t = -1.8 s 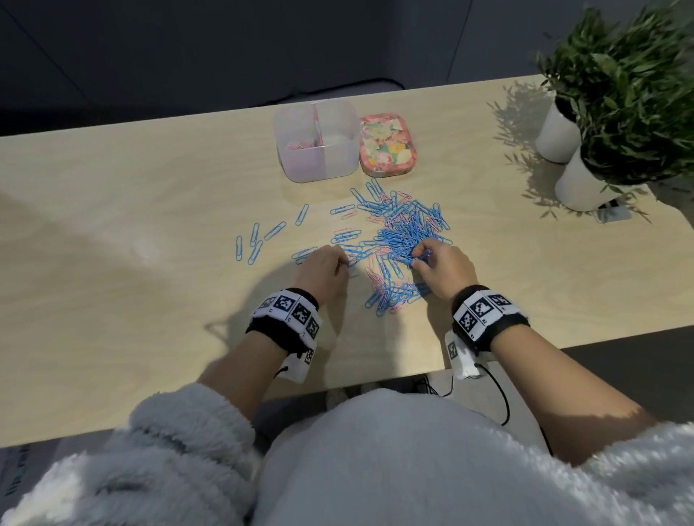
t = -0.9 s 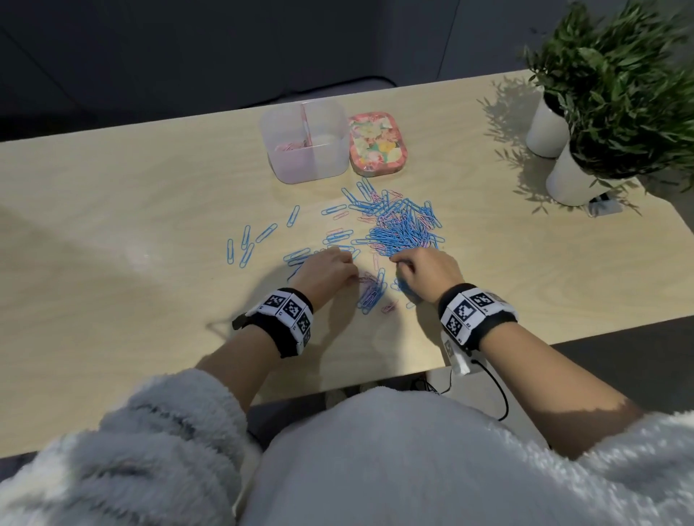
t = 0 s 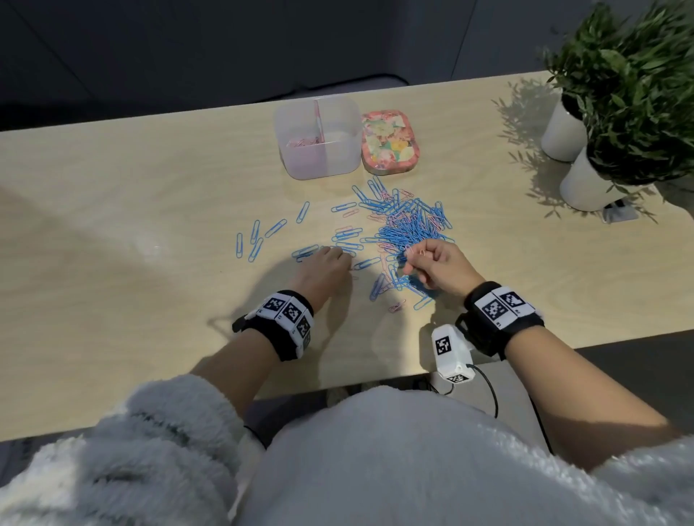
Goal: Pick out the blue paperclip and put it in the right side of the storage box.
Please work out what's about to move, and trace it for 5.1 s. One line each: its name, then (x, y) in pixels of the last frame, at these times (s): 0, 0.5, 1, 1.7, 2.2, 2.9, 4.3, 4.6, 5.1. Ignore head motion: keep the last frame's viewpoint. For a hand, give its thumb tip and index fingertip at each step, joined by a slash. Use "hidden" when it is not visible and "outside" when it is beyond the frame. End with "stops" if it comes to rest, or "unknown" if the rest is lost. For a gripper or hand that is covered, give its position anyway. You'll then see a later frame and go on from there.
pink paperclip: (395, 308) (395, 306) (382, 213) hidden hidden hidden hidden hidden hidden
pink paperclip: hidden (337, 294) (331, 280) hidden hidden hidden hidden hidden hidden
pink paperclip: hidden hidden hidden hidden hidden hidden (345, 271) (347, 272) (340, 244)
left hand: (341, 279)/(341, 272) (310, 269)/(316, 273) (340, 297)/(334, 284) (336, 287)/(338, 281) (340, 278)/(336, 276) (300, 120)/(303, 120) (333, 262)/(334, 268) (343, 274)/(340, 270) (339, 262)/(337, 267)
right hand: (409, 256)/(408, 257) (389, 311)/(395, 303) (379, 217)/(376, 219) (299, 101)/(299, 101) (368, 285)/(361, 282) (373, 252)/(364, 255) (358, 241)/(362, 247) (357, 224)/(362, 230) (358, 200)/(358, 207)

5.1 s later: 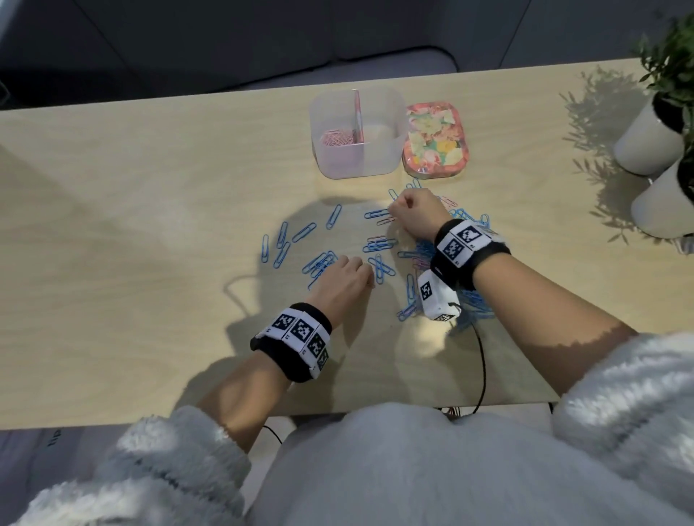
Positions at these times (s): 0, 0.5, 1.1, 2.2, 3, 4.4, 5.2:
pink paperclip: (384, 221) (398, 216) hidden hidden hidden hidden hidden
pink paperclip: (372, 259) (367, 227) hidden hidden hidden hidden hidden
pile of blue and pink paperclips: (451, 247) (451, 247) (451, 247) (451, 247) (451, 247) (430, 287) (421, 318)
left hand: (369, 277)/(366, 280) (359, 226)/(370, 228) (379, 236)/(375, 235) (396, 296)/(391, 291) (353, 271)/(348, 274) (388, 300)/(397, 285) (362, 289)/(358, 280)
right hand: (395, 208)/(394, 216) (403, 216)/(406, 222) (421, 252)/(426, 260) (416, 281)/(422, 285) (353, 131)/(348, 124) (452, 259)/(438, 253) (391, 251)/(384, 251)

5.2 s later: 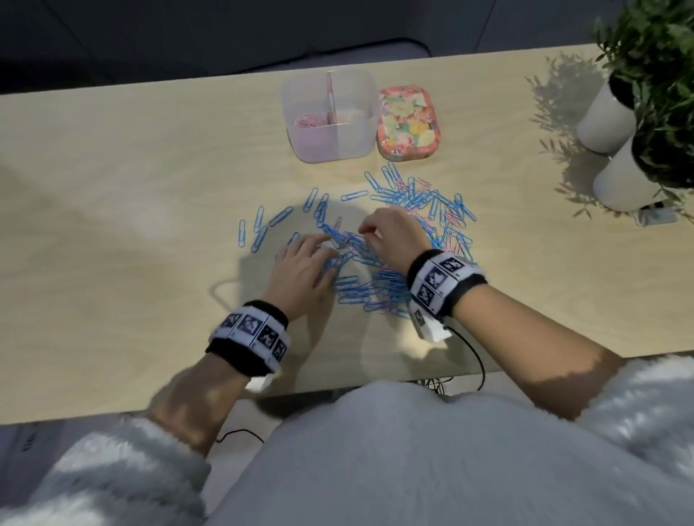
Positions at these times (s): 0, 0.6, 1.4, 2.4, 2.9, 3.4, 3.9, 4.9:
small bunch of pink paperclips: hidden hidden hidden hidden hidden (415, 245) (414, 262) (421, 265)
pile of blue and pink paperclips: (388, 277) (417, 256) stops
left hand: (339, 267)/(336, 261) (305, 240)/(307, 239) (317, 219)/(320, 214) (357, 243)/(356, 238) (349, 238)/(342, 242) (369, 266)/(354, 275) (349, 282)/(344, 278) (362, 274)/(364, 273)
right hand: (368, 231)/(361, 232) (393, 218)/(385, 221) (374, 229)/(369, 225) (394, 232)/(389, 236) (383, 266)/(386, 267) (410, 252)/(404, 243) (418, 263)/(410, 271) (415, 271)/(415, 270)

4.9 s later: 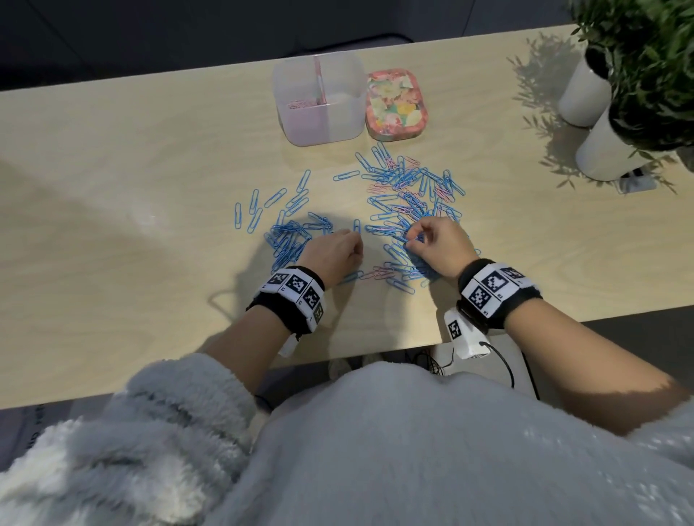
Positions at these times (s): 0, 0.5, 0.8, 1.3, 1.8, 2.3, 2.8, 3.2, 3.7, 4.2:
small bunch of pink paperclips: (413, 237) (408, 228) (404, 222) (399, 172) (309, 90) hidden hidden hidden hidden hidden
left hand: (357, 249)/(359, 249) (353, 223)/(355, 225) (375, 245)/(365, 252) (369, 257)/(367, 256) (293, 160)/(290, 169) (300, 80)/(304, 79) (300, 110)/(309, 101) (306, 90)/(312, 89) (371, 192)/(374, 184) (349, 202)/(353, 197)
right hand: (407, 244)/(407, 242) (382, 257)/(383, 258) (399, 227)/(403, 232) (402, 168)/(391, 163) (310, 79)/(304, 69) (382, 114)/(372, 113) (397, 198)/(387, 192) (400, 148)/(402, 160) (386, 173)/(391, 176) (445, 164)/(435, 167)

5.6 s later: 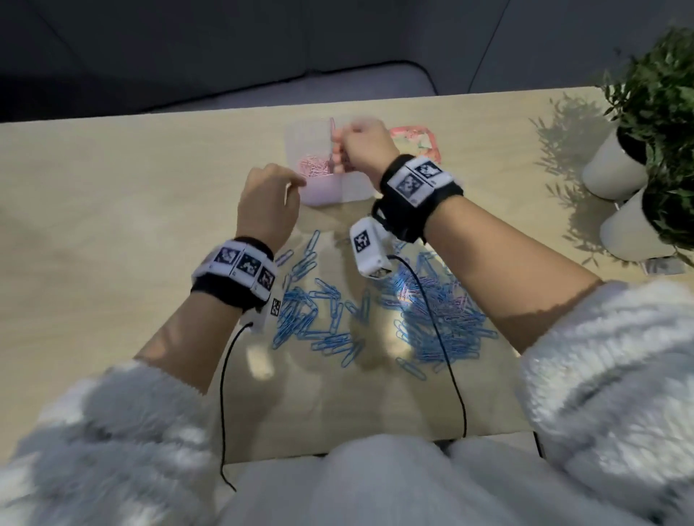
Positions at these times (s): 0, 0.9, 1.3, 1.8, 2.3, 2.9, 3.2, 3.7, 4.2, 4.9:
pile of blue and pink paperclips: (436, 314) (426, 338) (438, 360) (478, 381) stops
left hand: (287, 185)/(301, 182) (393, 336)/(398, 331) (392, 312)/(392, 309) (397, 266)/(402, 253) (378, 265)/(379, 260) (408, 267)/(410, 264) (413, 270)/(409, 267) (397, 251)/(403, 257) (439, 288)/(427, 291) (431, 290)/(427, 294)
right hand: (344, 142)/(335, 145) (432, 308)/(418, 301) (457, 264)/(453, 258) (489, 265)/(488, 256) (494, 259)/(481, 257) (476, 263)/(476, 266) (497, 251)/(493, 258) (448, 281)/(455, 285) (485, 280)/(481, 293) (487, 283)/(483, 283)

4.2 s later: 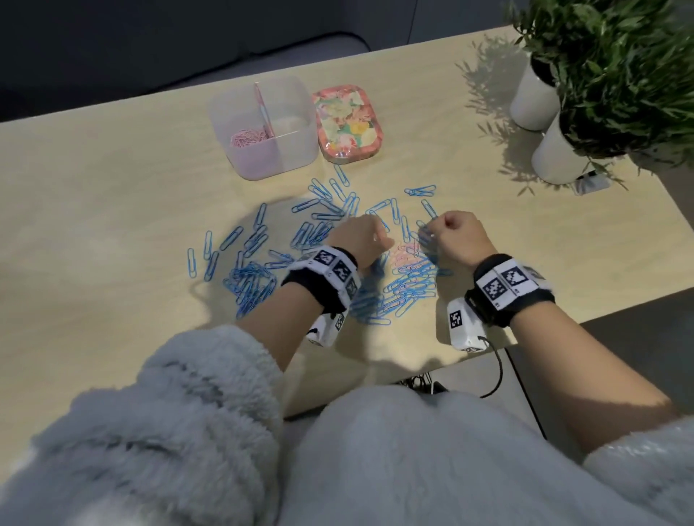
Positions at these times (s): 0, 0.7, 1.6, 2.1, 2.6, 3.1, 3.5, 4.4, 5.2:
left hand: (389, 238)/(378, 243) (384, 242)/(379, 246) (245, 113)/(247, 120) (219, 134)/(237, 115) (281, 275)/(295, 278) (318, 276)/(319, 273) (303, 274)/(302, 273) (313, 238)/(319, 236) (345, 254)/(338, 252)
right hand: (431, 223)/(429, 235) (433, 224)/(428, 225) (393, 247)/(395, 239) (305, 140)/(302, 137) (269, 92)/(250, 94) (347, 255)/(349, 250) (353, 233)/(353, 230) (373, 231)/(371, 237) (367, 261)/(371, 269)

